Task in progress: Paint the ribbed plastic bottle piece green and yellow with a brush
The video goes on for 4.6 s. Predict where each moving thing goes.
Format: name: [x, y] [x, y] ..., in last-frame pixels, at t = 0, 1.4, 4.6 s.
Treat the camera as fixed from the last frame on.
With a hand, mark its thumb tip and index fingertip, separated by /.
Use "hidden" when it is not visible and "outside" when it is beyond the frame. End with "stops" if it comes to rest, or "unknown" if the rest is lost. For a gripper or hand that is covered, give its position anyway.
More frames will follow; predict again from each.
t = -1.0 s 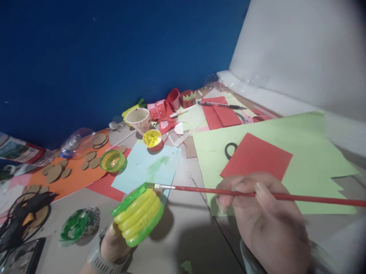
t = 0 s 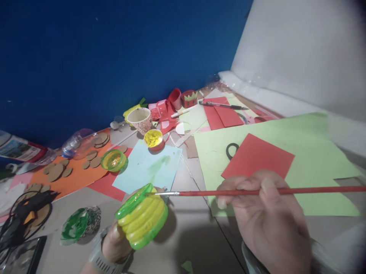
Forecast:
ribbed yellow and green plastic bottle piece: [142, 217] [142, 215] [142, 209]
left hand: [109, 224]/[133, 188] [112, 224]/[145, 193] [112, 213]/[138, 182]
right hand: [262, 174]/[249, 191] [263, 176]/[249, 191] [257, 173]/[244, 185]

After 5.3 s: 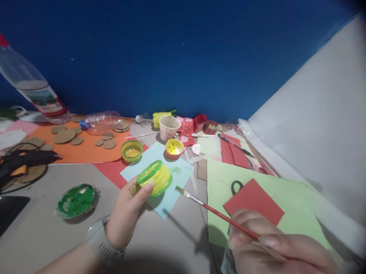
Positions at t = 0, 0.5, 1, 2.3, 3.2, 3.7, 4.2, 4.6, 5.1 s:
ribbed yellow and green plastic bottle piece: [155, 179] [156, 179] [156, 180] [157, 180] [156, 178] [156, 180] [163, 188] [178, 209] [180, 213]
red-handled paintbrush: [243, 229] [228, 229] [232, 229] [237, 225] [235, 228] [234, 230] [248, 213] [242, 225] [240, 227]
left hand: [152, 179]/[158, 168] [153, 179]/[161, 172] [153, 180]/[162, 175] [155, 179]/[162, 181] [150, 178]/[157, 169] [151, 177]/[160, 171] [160, 188]/[165, 179] [179, 224]/[176, 192] [178, 233]/[178, 196]
right hand: [329, 266]/[274, 258] [272, 256]/[248, 245] [273, 246]/[247, 242] [271, 240]/[247, 234] unknown

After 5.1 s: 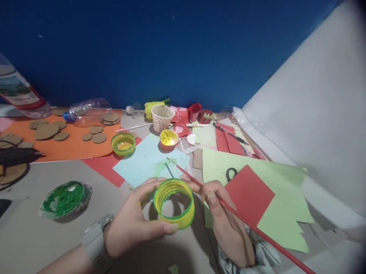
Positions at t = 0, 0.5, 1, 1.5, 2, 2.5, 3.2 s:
ribbed yellow and green plastic bottle piece: [174, 204] [175, 204] [178, 199] [177, 192] [176, 191] [172, 195] [167, 192]
red-handled paintbrush: [234, 212] [231, 210] [235, 210] [234, 209] [221, 210] [214, 208] [233, 199]
left hand: [173, 223]/[173, 187] [174, 225]/[175, 183] [173, 214]/[172, 178] [172, 202]/[173, 182] [176, 219]/[175, 181] [179, 222]/[175, 180] [175, 206]/[171, 177]
right hand: [204, 196]/[202, 204] [208, 193]/[207, 205] [197, 203]/[211, 202] [191, 197]/[210, 196] [188, 203]/[209, 200] [181, 208]/[208, 206] [234, 189]/[223, 174]

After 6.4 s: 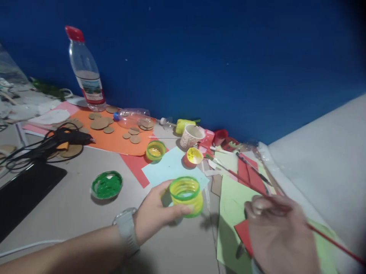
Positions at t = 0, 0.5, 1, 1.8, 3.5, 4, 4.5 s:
ribbed yellow and green plastic bottle piece: [186, 196] [186, 186] stops
red-handled paintbrush: [274, 202] [261, 205] [249, 208] [245, 192] hidden hidden [259, 231]
left hand: [195, 205]/[191, 186] [189, 189]/[188, 182] [190, 191]/[189, 181] [190, 192]/[188, 182] [193, 193]/[190, 180] [188, 190]/[185, 182] [192, 192]/[190, 179]

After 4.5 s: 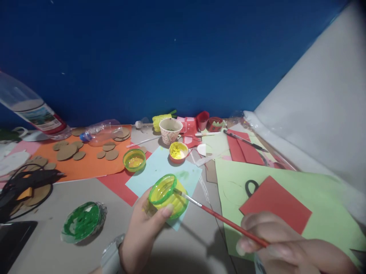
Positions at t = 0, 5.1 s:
ribbed yellow and green plastic bottle piece: [168, 196] [162, 185]
red-handled paintbrush: [246, 232] [256, 234]
left hand: [171, 201]/[172, 183] [152, 185]/[160, 175]
right hand: [284, 249]/[274, 255] [285, 260]/[261, 242]

